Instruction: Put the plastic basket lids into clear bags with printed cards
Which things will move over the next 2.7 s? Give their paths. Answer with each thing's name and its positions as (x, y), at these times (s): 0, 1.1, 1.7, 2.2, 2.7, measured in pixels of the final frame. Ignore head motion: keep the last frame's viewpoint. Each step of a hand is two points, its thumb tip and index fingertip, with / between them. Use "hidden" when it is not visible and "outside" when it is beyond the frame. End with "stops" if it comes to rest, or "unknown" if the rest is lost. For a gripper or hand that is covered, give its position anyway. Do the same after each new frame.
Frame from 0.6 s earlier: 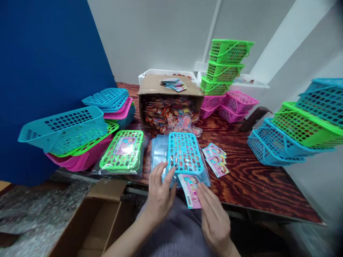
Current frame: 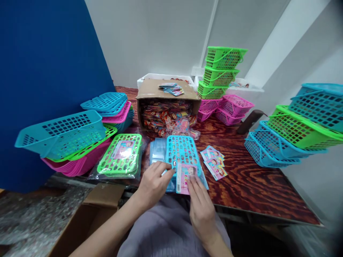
pink printed card: (186, 178) (181, 150) (182, 151) (168, 152) outside
blue basket lid in clear bag: (183, 155) (181, 155) (182, 158) (169, 159) outside
left hand: (171, 173)/(174, 173) (175, 183)/(176, 175) (172, 159)/(173, 164) (151, 172)/(159, 167) outside
right hand: (195, 197)/(187, 181) (174, 176)/(177, 161) (195, 156)/(192, 162) (188, 160)/(190, 171) (100, 241)/(103, 251)

